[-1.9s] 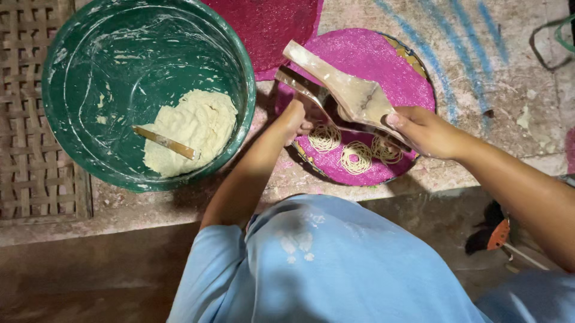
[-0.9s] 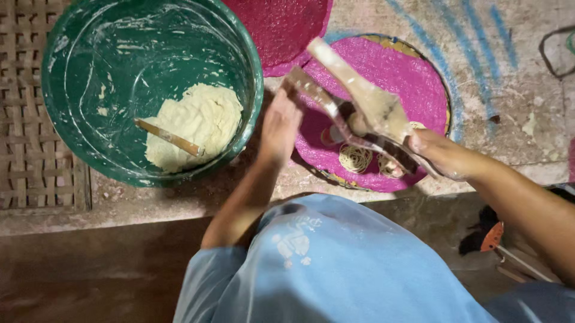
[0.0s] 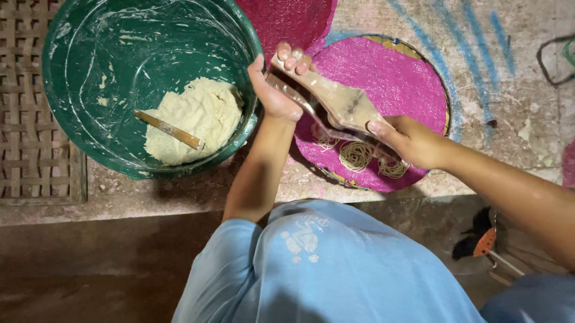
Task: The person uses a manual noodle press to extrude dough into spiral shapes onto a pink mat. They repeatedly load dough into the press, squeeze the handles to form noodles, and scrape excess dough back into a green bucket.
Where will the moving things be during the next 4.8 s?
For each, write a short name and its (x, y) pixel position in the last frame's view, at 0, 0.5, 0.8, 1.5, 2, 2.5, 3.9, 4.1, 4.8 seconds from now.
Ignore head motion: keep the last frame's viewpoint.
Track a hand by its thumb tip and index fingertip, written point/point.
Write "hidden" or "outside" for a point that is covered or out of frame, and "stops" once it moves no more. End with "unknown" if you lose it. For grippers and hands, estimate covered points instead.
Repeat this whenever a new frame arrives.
wooden manual noodle press: (346, 109) (350, 101) (356, 96) (341, 75) (338, 72) (351, 59) (387, 95) (399, 97) (421, 64)
left hand: (261, 56)/(281, 64) (290, 62)/(312, 71) (311, 118)/(316, 101) (244, 12)/(274, 33) (243, 16)/(271, 32) (305, 32)/(330, 51) (311, 26)/(331, 47) (319, 33)/(339, 51) (359, 98)/(359, 67)
right hand: (374, 124)/(375, 146) (383, 114)/(376, 127) (389, 111)/(377, 117) (371, 82)/(371, 104) (371, 77)/(370, 97) (382, 66)/(383, 84) (418, 106)/(413, 123) (428, 103)/(425, 118) (448, 83)/(441, 95)

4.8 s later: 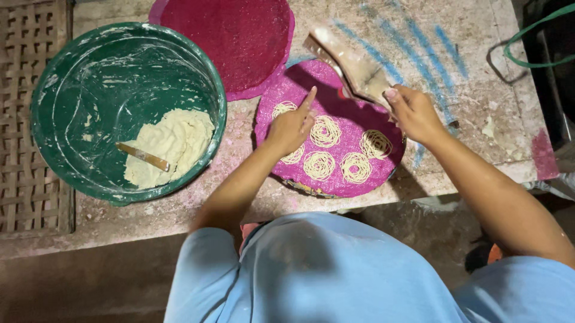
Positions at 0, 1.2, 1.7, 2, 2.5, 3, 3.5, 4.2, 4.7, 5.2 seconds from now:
wooden manual noodle press: (361, 75) (103, 160) (56, 138) (48, 135) (57, 130) (104, 137) (105, 123) (44, 89) (64, 96) (120, 127)
wooden dough spatula: (145, 157) (145, 157) (145, 157) (128, 140) (163, 160) (113, 140) (75, 136) (98, 135) (121, 126) (62, 149)
left hand: (314, 112)/(312, 85) (71, 168)/(104, 161) (69, 156)/(67, 146) (66, 142)/(59, 132) (74, 132)/(63, 121) (125, 162)/(95, 107) (127, 142)/(112, 110) (73, 100)/(28, 67) (84, 106)/(35, 60) (124, 150)/(127, 125)
right hand: (385, 89)/(386, 101) (177, 104)/(176, 100) (161, 148)/(165, 133) (162, 147)/(145, 134) (193, 168)/(200, 166) (131, 137)/(148, 135) (104, 135)/(113, 134) (131, 148)/(118, 124) (140, 140)/(142, 123) (95, 151)/(82, 142)

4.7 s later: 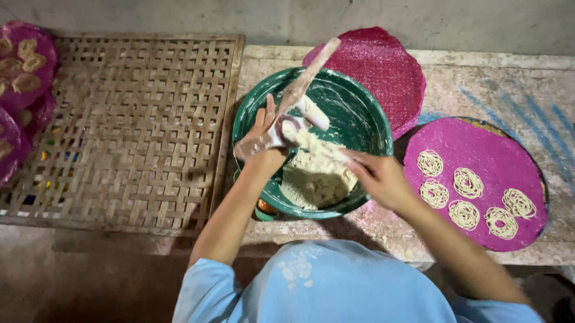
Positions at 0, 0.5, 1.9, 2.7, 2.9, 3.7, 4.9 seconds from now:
wooden manual noodle press: (287, 121) (299, 152) (288, 114) (483, 207) (485, 234) outside (494, 191)
wooden dough spatula: (331, 153) (322, 166) (312, 150) (321, 188) stops
round tray with pink mesh mat: (475, 184) (475, 184) (475, 184) (475, 184) (475, 184) (458, 183) (485, 194)
left hand: (294, 131)/(286, 91) (298, 172)/(303, 151) (293, 126)/(279, 89) (449, 229)/(444, 204) (472, 255)/(470, 233) (427, 135)/(427, 126) (436, 153)/(450, 133)
right hand: (348, 168)/(343, 152) (354, 173)/(341, 163) (328, 165)/(320, 149) (572, 218)/outside (540, 264)/(546, 239) outside/(568, 228) (534, 211)/(502, 229)

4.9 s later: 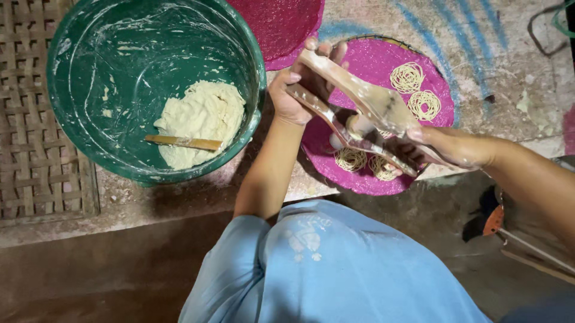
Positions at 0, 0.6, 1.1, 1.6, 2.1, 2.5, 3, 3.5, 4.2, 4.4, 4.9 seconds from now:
wooden manual noodle press: (370, 115) (357, 102) (358, 97) (364, 83) (390, 96) (376, 87) (378, 77) (385, 66) (415, 66) (406, 64) (407, 61)
left hand: (294, 78)/(309, 49) (280, 53)/(292, 44) (280, 36)/(305, 32) (308, 119)/(310, 93) (303, 28)/(334, 25) (302, 23)/(318, 31) (306, 14)/(323, 22) (337, 55)/(352, 72) outside/(374, 4) outside/(364, 8) outside/(363, 5)
right hand: (413, 131)/(392, 151) (387, 124)/(386, 150) (387, 116)/(382, 134) (386, 105)/(378, 123) (424, 102)/(405, 134) (406, 100)/(403, 129) (414, 90)/(410, 118) (410, 78)/(398, 95) (443, 79)/(433, 107) (431, 78)/(424, 100) (435, 72)/(430, 99)

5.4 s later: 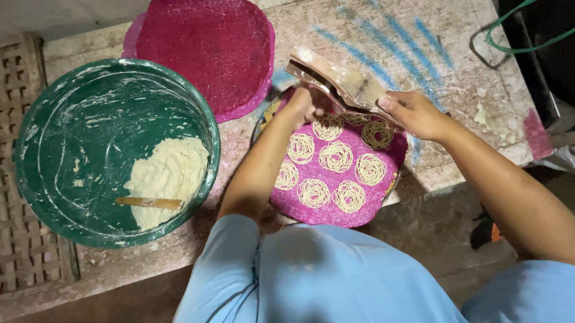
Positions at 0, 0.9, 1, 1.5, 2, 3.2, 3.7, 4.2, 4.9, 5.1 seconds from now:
wooden manual noodle press: (352, 90) (343, 89) (339, 94) (299, 144) (290, 134) (296, 97) (180, 236) (41, 314) (57, 171) (44, 178)
left hand: (307, 63)/(338, 75) (263, 130)/(261, 111) (264, 150)/(258, 131) (219, 115)/(242, 111) (204, 103)/(228, 115) (271, 132)/(270, 114) (225, 226)/(251, 199) outside/(41, 312) (78, 187)/(76, 182) (68, 183)/(54, 175)
right hand: (376, 98)/(375, 106) (375, 101)/(364, 116) (370, 106)/(358, 125) (329, 141)/(329, 152) (318, 133)/(328, 141) (321, 109)/(326, 116) (240, 255)/(218, 182) (137, 283)/(160, 267) (182, 190)/(184, 178) (168, 172)/(159, 163)

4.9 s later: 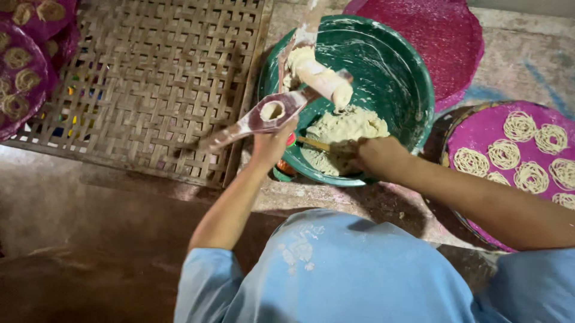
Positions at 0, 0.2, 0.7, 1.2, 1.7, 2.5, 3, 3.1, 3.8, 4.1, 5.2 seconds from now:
wooden manual noodle press: (287, 97) (289, 99) (287, 103) (323, 108) (324, 120) (308, 99) (302, 86) (306, 85) (305, 79) (300, 78) (470, 191)
wooden dough spatula: (322, 145) (326, 145) (339, 145) (393, 128) (350, 133) (356, 99) (350, 82) (331, 98) (391, 78) (386, 82) hidden
left hand: (296, 117)/(294, 112) (303, 111)/(297, 99) (305, 110)/(296, 98) (339, 118)/(323, 69) (338, 137)/(333, 106) (315, 101)/(319, 77) (311, 87)/(301, 59) (314, 89)/(299, 50) (301, 109)/(297, 90) (295, 111)/(301, 96) (435, 190)/(440, 181)
right hand: (358, 159)/(361, 149) (357, 138)/(349, 127) (355, 159)/(355, 154) (420, 138)/(400, 133) (382, 137)/(365, 125) (421, 91)/(396, 91) (368, 104)/(359, 76) (346, 122)/(337, 89) (401, 106)/(393, 84) (410, 103)/(401, 83) (552, 218)/outside

